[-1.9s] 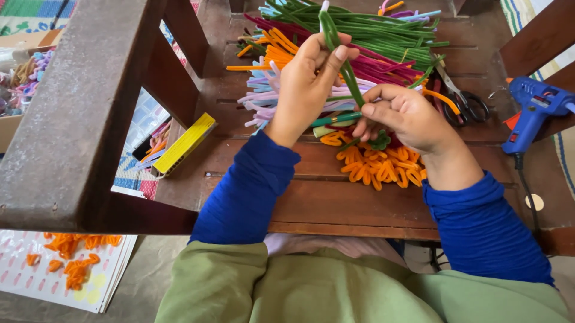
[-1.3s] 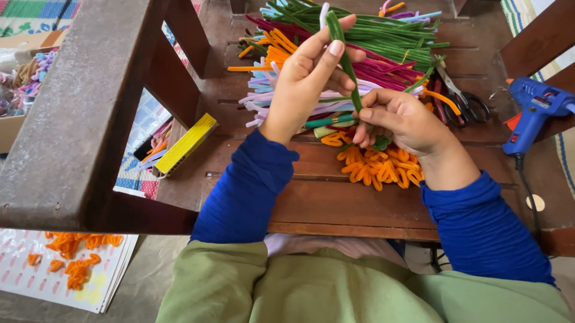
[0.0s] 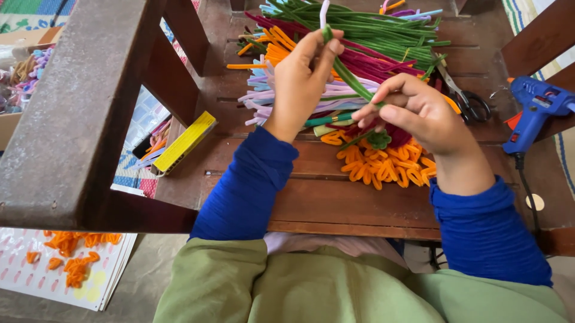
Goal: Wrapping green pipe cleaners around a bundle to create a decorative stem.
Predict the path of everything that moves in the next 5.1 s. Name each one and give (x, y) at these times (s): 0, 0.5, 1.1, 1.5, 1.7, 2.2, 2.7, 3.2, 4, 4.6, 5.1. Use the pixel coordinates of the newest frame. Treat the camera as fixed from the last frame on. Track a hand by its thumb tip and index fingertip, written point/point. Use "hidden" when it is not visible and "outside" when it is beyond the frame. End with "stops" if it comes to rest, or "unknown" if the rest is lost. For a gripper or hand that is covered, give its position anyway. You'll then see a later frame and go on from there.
folded green pipe cleaner bundle: (347, 75) (371, 86) (373, 85) (375, 88) (374, 89) (363, 75) (362, 81) (361, 84) stops
left hand: (335, 46)/(339, 37) (364, 80)/(369, 64) (369, 77)/(373, 83) (368, 79)/(377, 69) (370, 78)/(376, 68) (352, 57)/(366, 61) (351, 58)/(365, 65) (354, 60)/(366, 67) (360, 66)/(370, 77) (355, 63)/(367, 70) (356, 63)/(368, 70)
right hand: (382, 109)/(377, 103) (378, 88)/(376, 80) (375, 89)/(376, 92) (376, 84)/(378, 87) (372, 80)/(374, 87) (377, 89)/(366, 104) (372, 94)/(367, 84) (369, 102)/(371, 89) (374, 111)/(375, 100) (373, 106)/(374, 95) (371, 107)/(374, 94)

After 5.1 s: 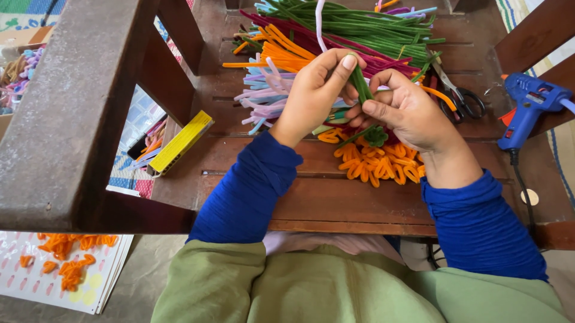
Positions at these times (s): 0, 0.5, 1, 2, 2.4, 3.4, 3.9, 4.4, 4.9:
folded green pipe cleaner bundle: (360, 84) (362, 80) (367, 71) (361, 61) (345, 50) (367, 65) (381, 77) (374, 67) (378, 69)
long green pipe cleaner: hidden hidden hidden (367, 91) (362, 78) (394, 52) (396, 52) (398, 74) (401, 80)
left hand: (352, 60)/(363, 67) (354, 62)/(366, 63) (360, 69)/(360, 63) (360, 65)/(363, 67) (343, 55)/(350, 45) (358, 79)/(377, 54) (369, 77)/(365, 58) (371, 73)/(367, 85) (378, 81)/(372, 87)
right hand: (367, 104)/(369, 91) (371, 100)/(372, 87) (380, 81)/(380, 80) (389, 71)/(386, 63) (368, 77)/(363, 73) (384, 62)/(388, 45) (399, 59)/(396, 48) (382, 66)/(391, 62) (392, 67)/(390, 63)

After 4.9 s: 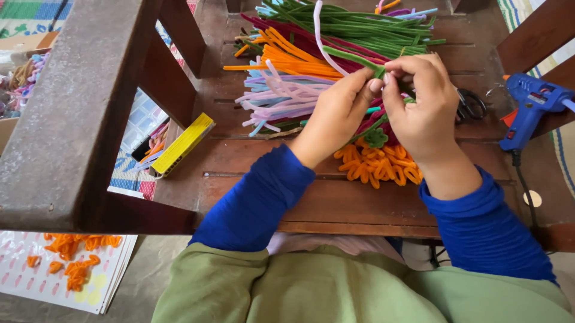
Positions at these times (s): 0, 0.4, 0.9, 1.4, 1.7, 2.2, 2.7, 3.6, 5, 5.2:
folded green pipe cleaner bundle: (378, 74) (370, 66) (355, 63) (311, 40) (370, 107) (380, 115) (382, 114) (371, 109) (366, 92) (362, 97)
long green pipe cleaner: (400, 85) (381, 72) (370, 73) (352, 63) (382, 120) (386, 132) (383, 136) (381, 121) (368, 82) (359, 69)
left hand: (378, 86)/(373, 92) (367, 74)/(366, 81) (349, 61)/(361, 59) (318, 44)/(326, 43) (373, 99)/(360, 102) (381, 119)/(370, 116) (381, 121)/(369, 118) (371, 97)/(359, 106) (371, 100)/(369, 87) (371, 102)/(367, 92)
right hand: (392, 72)/(390, 68) (390, 73)/(390, 73) (385, 87)/(385, 79) (451, 75)/(446, 67) (457, 64)/(453, 57) (402, 76)/(396, 70) (397, 79)/(396, 85) (453, 56)/(483, 25) (380, 99)/(382, 84) (375, 101)/(360, 82)

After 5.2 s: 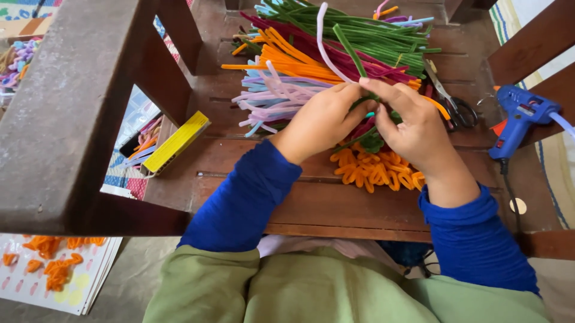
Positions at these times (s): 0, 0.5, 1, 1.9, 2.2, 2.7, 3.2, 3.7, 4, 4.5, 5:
folded green pipe cleaner bundle: (363, 101) (360, 107) (350, 121) (354, 92) (353, 86) (383, 108) (398, 117) (398, 117) (400, 115) (404, 113) (377, 98)
long green pipe cleaner: (362, 74) (382, 79) (401, 83) (391, 68) (390, 69) (410, 79) (432, 77) (432, 82) (443, 76) (450, 80) (411, 77)
left hand: (371, 106)/(367, 96) (369, 113)/(367, 104) (357, 97)/(366, 102) (366, 90)/(365, 94) (363, 83)/(360, 91) (387, 107)/(377, 116) (395, 115)/(385, 126) (398, 122)/(386, 126) (402, 128)/(396, 132) (402, 119)/(398, 128) (380, 96)/(384, 100)
right hand: (376, 106)/(363, 87) (375, 112)/(371, 88) (378, 102)/(374, 94) (381, 98)/(381, 83) (397, 91)/(379, 92) (423, 82)/(402, 69) (432, 80)/(431, 59) (444, 73)/(435, 62) (451, 71)/(441, 71) (462, 69)/(452, 69) (394, 97)/(401, 80)

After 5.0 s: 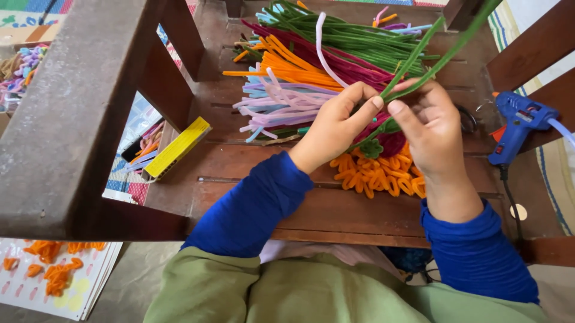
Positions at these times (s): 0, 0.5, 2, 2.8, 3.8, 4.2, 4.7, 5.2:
folded green pipe cleaner bundle: (375, 103) hidden (382, 118) (370, 89) (385, 125) (384, 124) (387, 120) (391, 128)
long green pipe cleaner: (409, 83) (411, 105) (407, 114) (385, 69) (392, 84) (388, 89) (392, 97) (392, 95)
left hand: (378, 101)/(381, 104) (380, 110)/(371, 119) (380, 110)/(378, 119) (373, 93)/(375, 83) (377, 105)/(381, 99) (371, 109)/(378, 93) (383, 112)/(382, 112) (378, 113)/(379, 102)
right hand: (392, 101)/(398, 85) (391, 112)/(389, 100) (396, 114)/(397, 98) (403, 103)/(409, 99) (386, 124)/(381, 116) (384, 128)/(385, 118) (385, 129)/(393, 126) (392, 135)/(390, 119)

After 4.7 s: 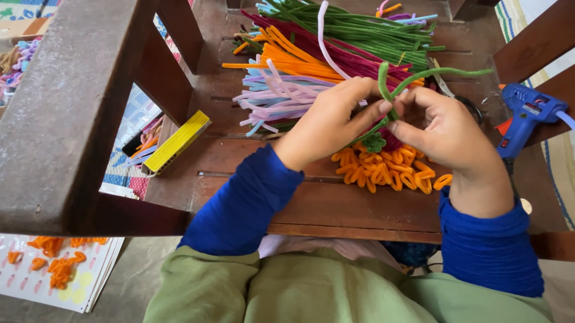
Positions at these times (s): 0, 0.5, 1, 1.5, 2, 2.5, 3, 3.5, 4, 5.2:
folded green pipe cleaner bundle: (392, 115) (396, 123) (385, 126) (395, 116) (386, 116) (390, 114) (385, 112) (387, 118) (394, 131) (390, 120)
long green pipe cleaner: (397, 91) (398, 89) (397, 89) (389, 84) (391, 79) (397, 73) (391, 83) (389, 93) (395, 102) (391, 93)
left hand: (388, 107)/(387, 106) (382, 107)/(384, 96) (386, 102)/(384, 85) (378, 101)/(377, 96) (380, 93)/(379, 82) (394, 102)/(392, 72) (381, 97)/(387, 86) (380, 96)/(380, 94) (387, 108)/(391, 99) (378, 98)/(375, 94)
right hand: (390, 124)/(398, 120) (397, 130)/(394, 113) (394, 120)/(384, 115) (393, 114)/(394, 108) (396, 105)/(384, 97) (380, 94)/(395, 88) (384, 101)/(396, 90) (391, 103)/(386, 99) (394, 117)/(380, 119) (394, 117)/(390, 113)

